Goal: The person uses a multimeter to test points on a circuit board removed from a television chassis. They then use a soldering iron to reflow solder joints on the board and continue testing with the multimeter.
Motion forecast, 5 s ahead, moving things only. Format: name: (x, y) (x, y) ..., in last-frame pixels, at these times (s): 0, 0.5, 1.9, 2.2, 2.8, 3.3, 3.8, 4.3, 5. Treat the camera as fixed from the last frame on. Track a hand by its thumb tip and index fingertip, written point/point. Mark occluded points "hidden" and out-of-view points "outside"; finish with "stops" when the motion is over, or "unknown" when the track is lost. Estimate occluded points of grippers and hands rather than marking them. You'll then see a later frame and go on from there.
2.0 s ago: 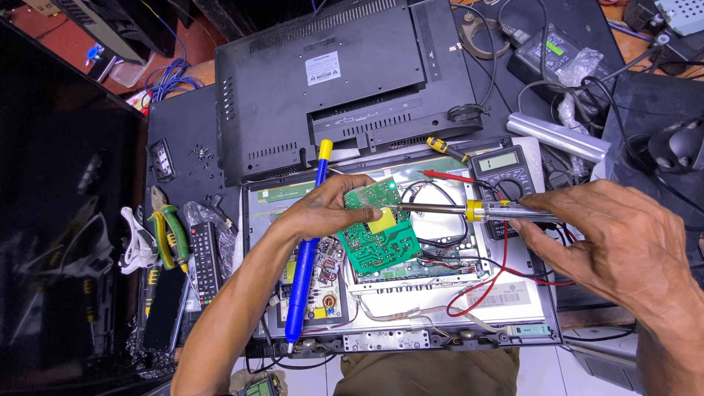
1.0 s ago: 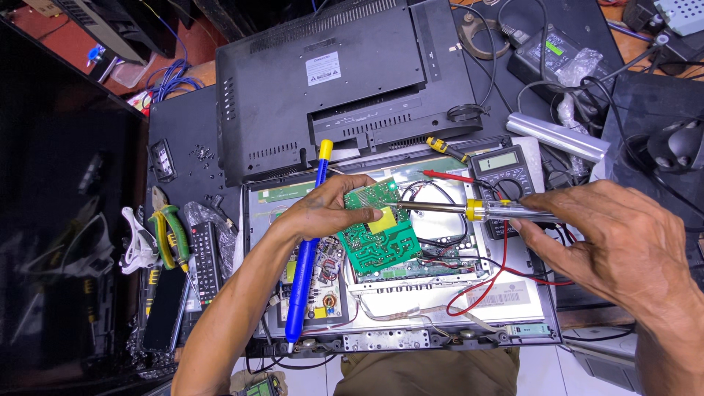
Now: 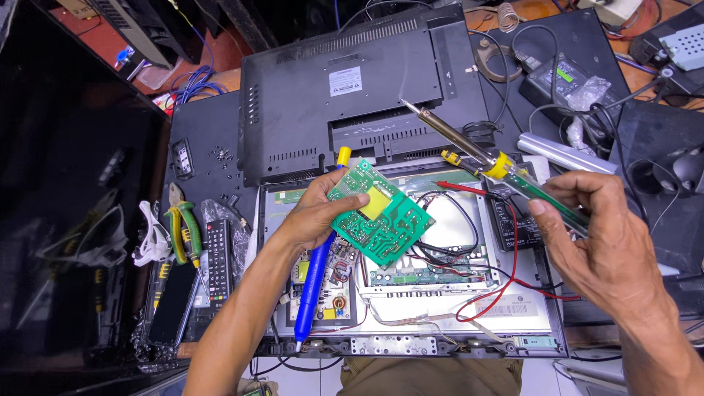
green and white circuit board with yellow transformer: (380, 212) (374, 210) (379, 220) (381, 220) (381, 219) (380, 219) (405, 221) (463, 162) (464, 149)
soldering iron with yellow collar: (499, 167) (463, 177) (461, 216) (461, 216) (462, 217) (483, 199) (547, 113) (525, 79) (519, 37)
left hand: (368, 199)/(372, 178) (357, 197)/(359, 178) (371, 208)/(375, 197) (373, 208)/(375, 197) (373, 208)/(375, 197) (373, 207)/(373, 198) (397, 210)/(398, 200) (459, 148)/(455, 145) (461, 141)/(455, 137)
right hand: (538, 213)/(562, 181) (503, 224)/(519, 187) (503, 232)/(510, 216) (501, 232)/(510, 214) (503, 233)/(510, 216) (521, 227)/(533, 206) (578, 185)/(581, 151) (543, 154)/(533, 119) (528, 92)/(522, 60)

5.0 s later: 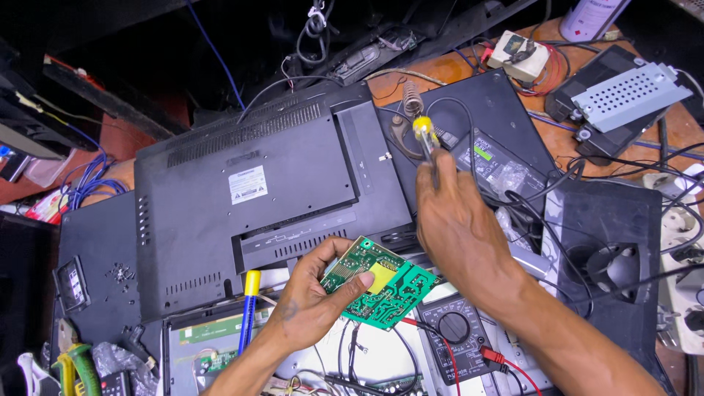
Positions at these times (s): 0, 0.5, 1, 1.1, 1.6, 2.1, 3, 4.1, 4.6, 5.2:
green and white circuit board with yellow transformer: (377, 283) (331, 340) (304, 391) (294, 394) outside outside outside outside outside outside
left hand: (371, 275)/(366, 265) (326, 324)/(325, 307) (249, 363)/(288, 338) (230, 367)/(273, 325) outside outside outside outside outside outside/(308, 395)
right hand: (439, 200)/(426, 165) (365, 313)/(355, 269) (334, 379)/(324, 354) (339, 381)/(330, 347) outside outside outside outside outside outside

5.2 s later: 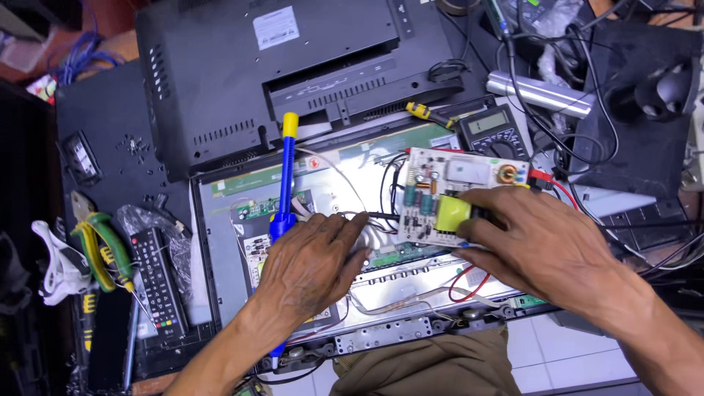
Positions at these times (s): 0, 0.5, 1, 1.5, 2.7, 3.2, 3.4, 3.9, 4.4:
green and white circuit board with yellow transformer: (462, 198) (509, 163) (495, 145) (402, 193) (395, 182) stops
red multimeter probe: (434, 154) (434, 154) (434, 154) hidden (410, 141) (436, 123) (405, 155) (417, 188) (415, 230)
black multimeter probe: (377, 216) (396, 223) (381, 243) (358, 273) (344, 217) (336, 217) (330, 210) (339, 245) (341, 244)
left hand: (367, 247)/(364, 216) (362, 225)/(391, 214) (389, 306)/(363, 273) (381, 246)/(388, 232) (356, 217)/(372, 193) (359, 212)/(362, 188) (358, 214)/(359, 198) (362, 234)/(361, 228) (358, 237)/(360, 229)
right hand: (462, 255)/(469, 230) (500, 221)/(515, 196) (487, 201)/(501, 178) (423, 229)/(419, 219) (448, 156)/(425, 142) (465, 174)/(445, 154) (437, 187)/(408, 184) (398, 231)/(413, 199) (406, 239)/(385, 219)

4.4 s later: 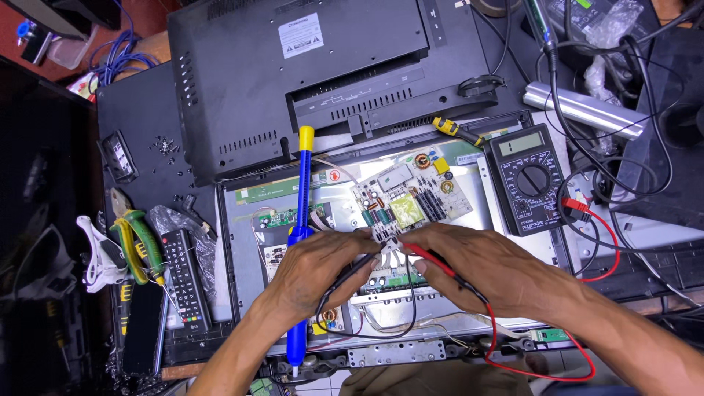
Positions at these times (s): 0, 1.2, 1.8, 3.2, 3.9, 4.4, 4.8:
red multimeter probe: (431, 260) (439, 274) (443, 273) (441, 274) (441, 263) stops
left hand: (372, 260)/(375, 252) (381, 257)/(386, 244) (388, 261)/(392, 246) (388, 260)/(392, 243) (386, 266)/(392, 254) (393, 269)/(397, 260) (393, 267)/(396, 263)
right hand: (422, 266)/(401, 242) (417, 264)/(413, 260) (422, 265)/(411, 257) (421, 265)/(416, 265) (416, 256)/(412, 255) stops

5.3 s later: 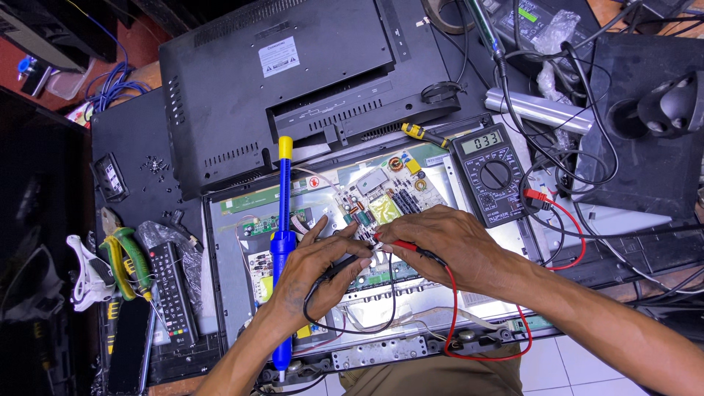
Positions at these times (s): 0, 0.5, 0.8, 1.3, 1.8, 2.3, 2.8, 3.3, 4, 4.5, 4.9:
red multimeter probe: (407, 246) (406, 247) (405, 247) (406, 247) (406, 247) (405, 248) (406, 247) (407, 247) (410, 248) (414, 246) (457, 220)
black multimeter probe: (342, 264) (342, 265) (342, 264) (343, 264) (342, 266) (347, 268) (348, 270) (347, 268) (346, 267) (340, 274) (324, 325)
left hand: (368, 264)/(369, 259) (368, 261)/(371, 259) (368, 261)/(370, 259) (370, 260)/(370, 257) (369, 263)/(371, 259) (368, 267)/(372, 255) (370, 265)/(374, 260) (370, 261)/(374, 259) (367, 259)/(371, 257) (362, 267)/(365, 261) (350, 315)/(351, 294)
right hand: (388, 249)/(380, 240) (388, 245)/(380, 245) (387, 245)/(380, 245) (386, 246)/(380, 245) (388, 247)/(383, 248) (387, 248)/(385, 247) (390, 249)/(388, 248) (391, 249)/(391, 247) (390, 248)/(388, 247) (397, 250)/(391, 242) (466, 233)/(442, 217)

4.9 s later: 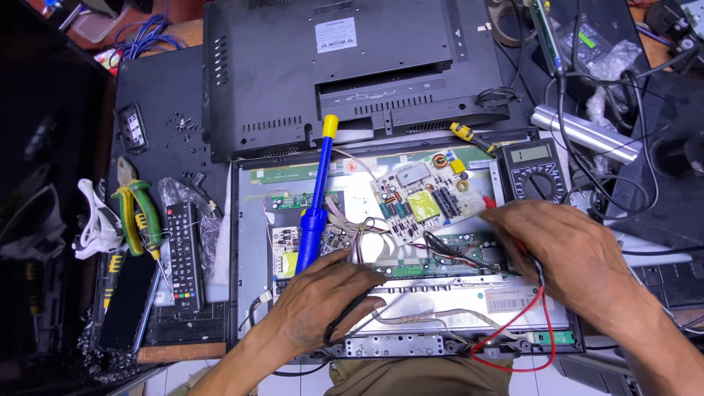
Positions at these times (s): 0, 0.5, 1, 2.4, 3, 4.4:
red multimeter probe: (504, 223) (484, 218) hidden (474, 235) stops
black multimeter probe: (350, 307) (361, 278) hidden (253, 264) stops
blue desoldering pump with yellow cap: (313, 222) (313, 222) (314, 222) (211, 230) (193, 236) (193, 236)
yellow and black screwdriver: (471, 136) (471, 136) (471, 136) (471, 136) (471, 136) (369, 193)
left hand: (382, 300)/(384, 280) (363, 281)/(383, 277) (312, 285)/(345, 252) (218, 281)/(220, 231) (386, 289)/(387, 267) (287, 305)/(296, 284)
right hand: (509, 238)/(487, 219) (475, 240)/(448, 208) (414, 244)/(385, 206) (368, 275)/(349, 242) (414, 288)/(398, 281) (370, 194)/(354, 174)

